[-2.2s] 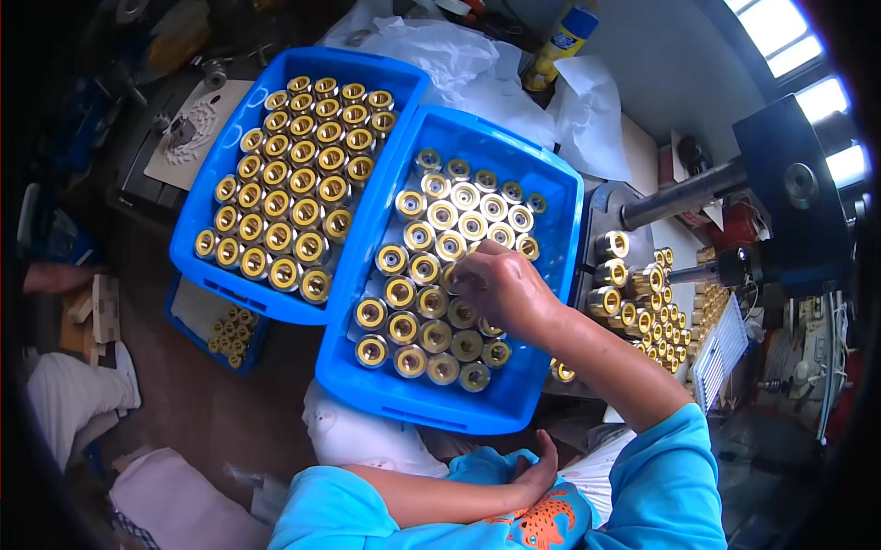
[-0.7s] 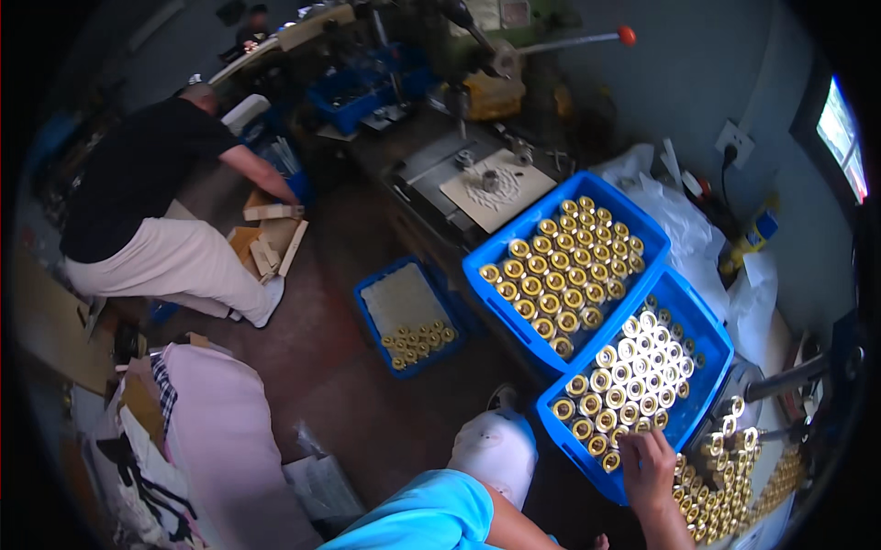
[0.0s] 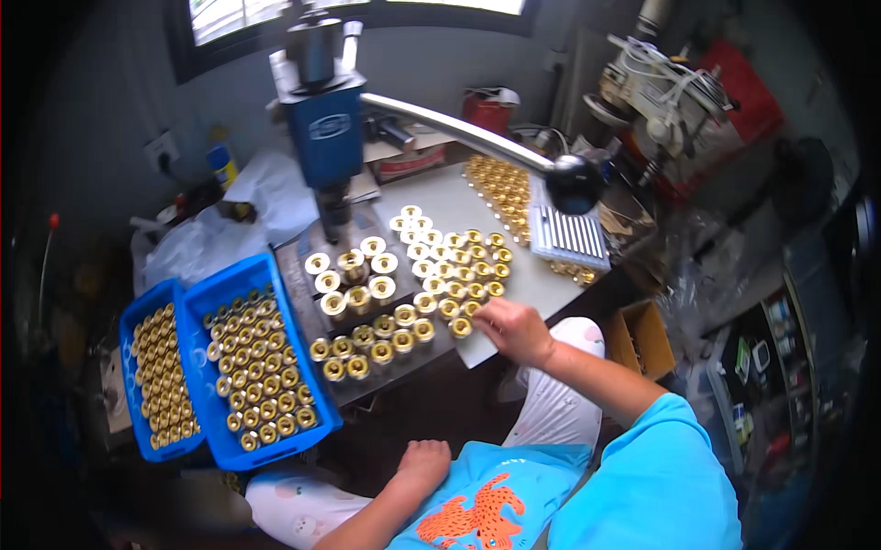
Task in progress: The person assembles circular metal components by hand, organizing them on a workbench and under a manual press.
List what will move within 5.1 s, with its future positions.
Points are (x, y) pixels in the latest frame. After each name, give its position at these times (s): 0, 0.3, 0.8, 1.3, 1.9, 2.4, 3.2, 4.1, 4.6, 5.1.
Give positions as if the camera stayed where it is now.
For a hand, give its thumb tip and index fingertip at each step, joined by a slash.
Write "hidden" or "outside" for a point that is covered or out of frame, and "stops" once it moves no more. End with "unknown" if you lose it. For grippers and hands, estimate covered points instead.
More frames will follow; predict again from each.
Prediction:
small steel pin: (475, 319) (560, 249) hidden hidden hidden hidden hidden hidden hidden hidden
small steel pin: hidden hidden hidden (467, 303) (267, 392) (267, 392) (257, 415) (238, 407) (245, 423) (258, 414)
left hand: (439, 459)/(439, 450) (421, 471)/(419, 463) (435, 471)/(434, 466) (445, 462)/(441, 456) (444, 466)/(441, 460) (452, 457)/(446, 451) stops
right hand: (481, 324)/(481, 318) (561, 248)/(561, 244) (555, 222)/(553, 207) (472, 309)/(466, 290) (268, 396)/(274, 384) (272, 390)/(273, 384) (263, 416)/(263, 410) (243, 411)/(241, 403) (245, 415)/(244, 412) (258, 406)/(257, 405)

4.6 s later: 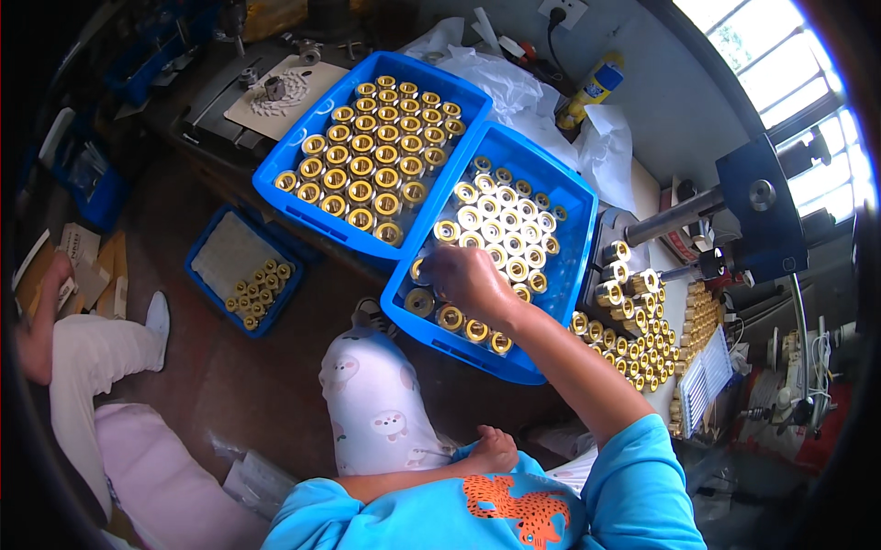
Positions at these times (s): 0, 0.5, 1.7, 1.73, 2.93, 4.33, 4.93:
small steel pin: (421, 276) (448, 284) (422, 290) (423, 290) (684, 389) hidden hidden
left hand: (506, 449)/(499, 441) (503, 452)/(498, 442) (506, 449)/(498, 441) (506, 448)/(498, 441) (458, 439)/(452, 434) (444, 433)/(440, 429) (447, 435)/(444, 431)
right hand: (436, 272)/(432, 267) (459, 281)/(457, 278) (433, 297)/(431, 290) (435, 296)/(432, 289) (681, 393)/(686, 389) (681, 390)/(688, 381) (681, 382)/(686, 374)

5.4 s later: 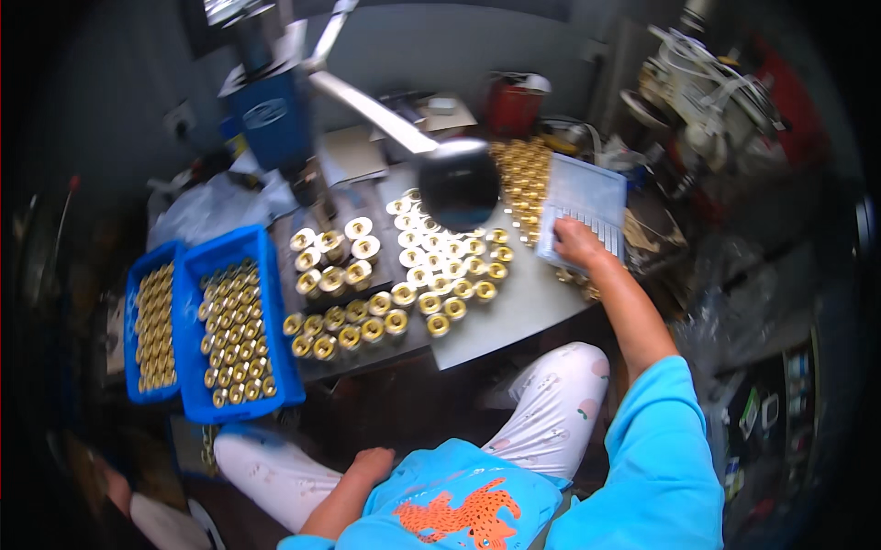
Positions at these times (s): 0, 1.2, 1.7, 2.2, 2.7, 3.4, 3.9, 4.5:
small steel pin: hidden (263, 265) (265, 265) (264, 268) (267, 273) (270, 266) (313, 336) (576, 247)
left hand: (391, 459)/(391, 458) (404, 458)/(404, 447) (406, 455)/(404, 444) (406, 453)/(404, 444) (405, 455)/(404, 447) (405, 453)/(404, 447) (407, 454)/(409, 449) (396, 456)/(395, 454)
right hand: (561, 242)/(560, 234) (267, 268)/(269, 265) (273, 271)/(275, 269) (274, 275)/(276, 273) (276, 278)/(276, 278) (278, 266)/(280, 264) (323, 341)/(312, 333) (578, 252)/(580, 247)

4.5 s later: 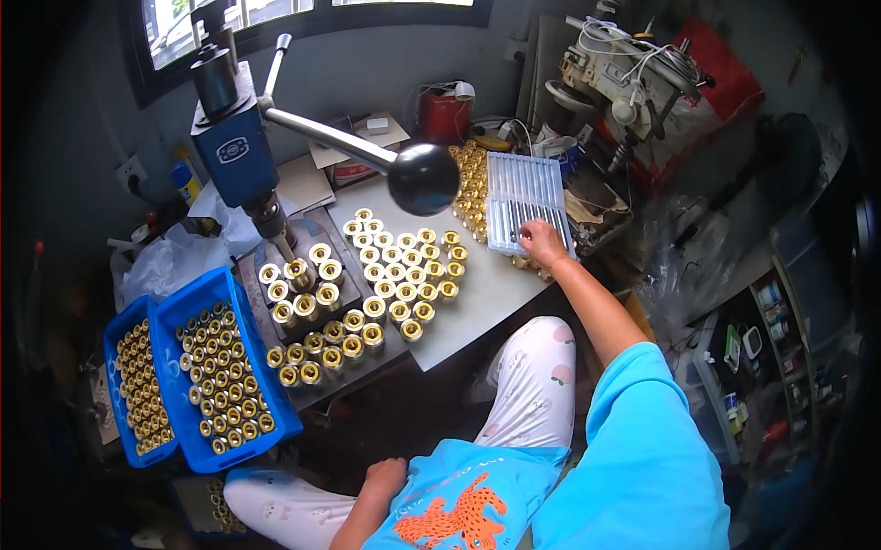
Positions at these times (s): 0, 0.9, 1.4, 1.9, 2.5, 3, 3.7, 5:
small steel pin: hidden (518, 224) (522, 223) (282, 349) (246, 367) (245, 373) (246, 393) (250, 346)
left hand: (402, 470)/(400, 468) (407, 470)/(407, 470) (416, 465)/(418, 464) (420, 461)/(421, 458) (415, 463)/(414, 456) (416, 460)/(415, 454) (417, 461)/(415, 454) (413, 463)/(408, 455)
right hand: (523, 238)/(524, 233) (521, 232)/(518, 218) (523, 228)/(520, 217) (286, 356)/(285, 335) (248, 374)/(254, 357) (246, 372)/(244, 357) (250, 392)/(246, 380) (263, 344)/(263, 344)

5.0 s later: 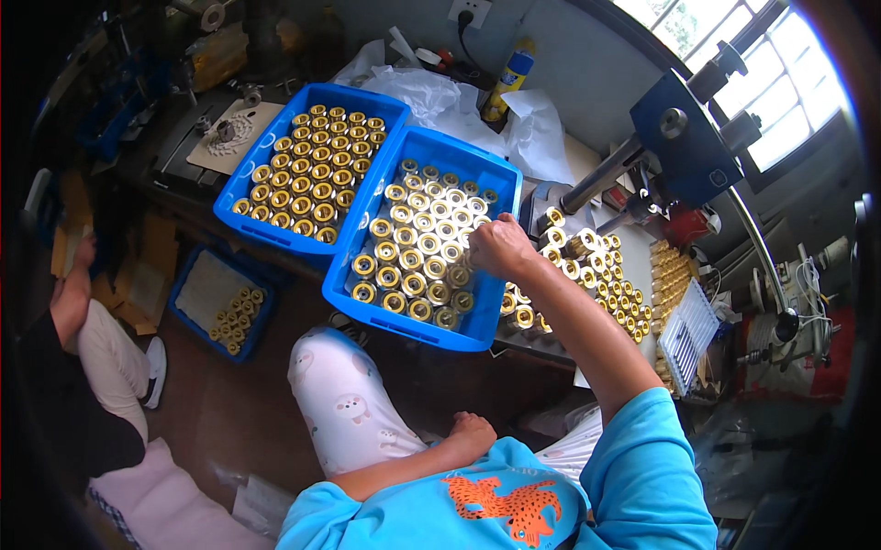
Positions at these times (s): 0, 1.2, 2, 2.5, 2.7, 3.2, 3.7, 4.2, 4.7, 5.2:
small steel pin: (471, 243) (657, 330) hidden hidden hidden hidden hidden hidden hidden hidden
small steel pin: hidden hidden hidden (674, 337) (629, 324) (448, 297) (437, 293) (430, 299) (391, 299) (385, 301)
left hand: (477, 439)/(478, 429) (459, 434)/(456, 430) (438, 437)/(431, 434) (458, 443)/(454, 440) (464, 443)/(463, 438) (471, 442)/(468, 433) (479, 436)/(478, 427) (483, 432)/(480, 427) (490, 430)/(484, 427) (491, 433)/(485, 427)
right hand: (486, 254)/(484, 254) (658, 334)/(659, 334) (673, 336)/(678, 328) (670, 340)/(677, 333) (632, 331)/(634, 316) (452, 309)/(449, 286) (449, 307)/(446, 293) (445, 314)/(436, 296) (415, 318)/(396, 298) (409, 314)/(387, 303)

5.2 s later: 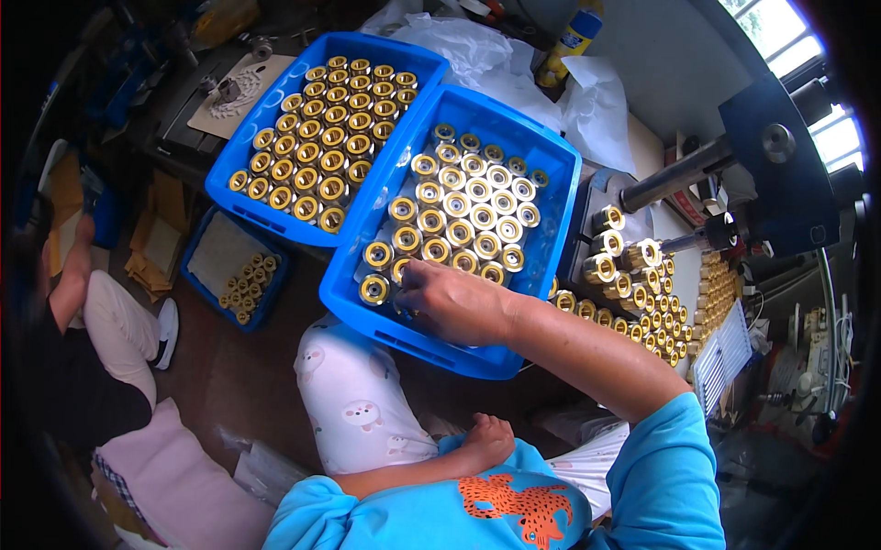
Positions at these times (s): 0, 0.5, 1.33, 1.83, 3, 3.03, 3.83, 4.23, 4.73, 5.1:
small steel pin: (401, 297) (402, 296) (414, 301) (430, 309) (402, 293) (400, 292) (468, 286) stops
right hand: (427, 316)/(402, 300) (429, 312)/(409, 301) (442, 318)/(433, 304) (459, 319)/(446, 310) (422, 303)/(418, 295) (421, 302)/(417, 294) (481, 293)/(479, 283) (476, 295)/(472, 287) stops

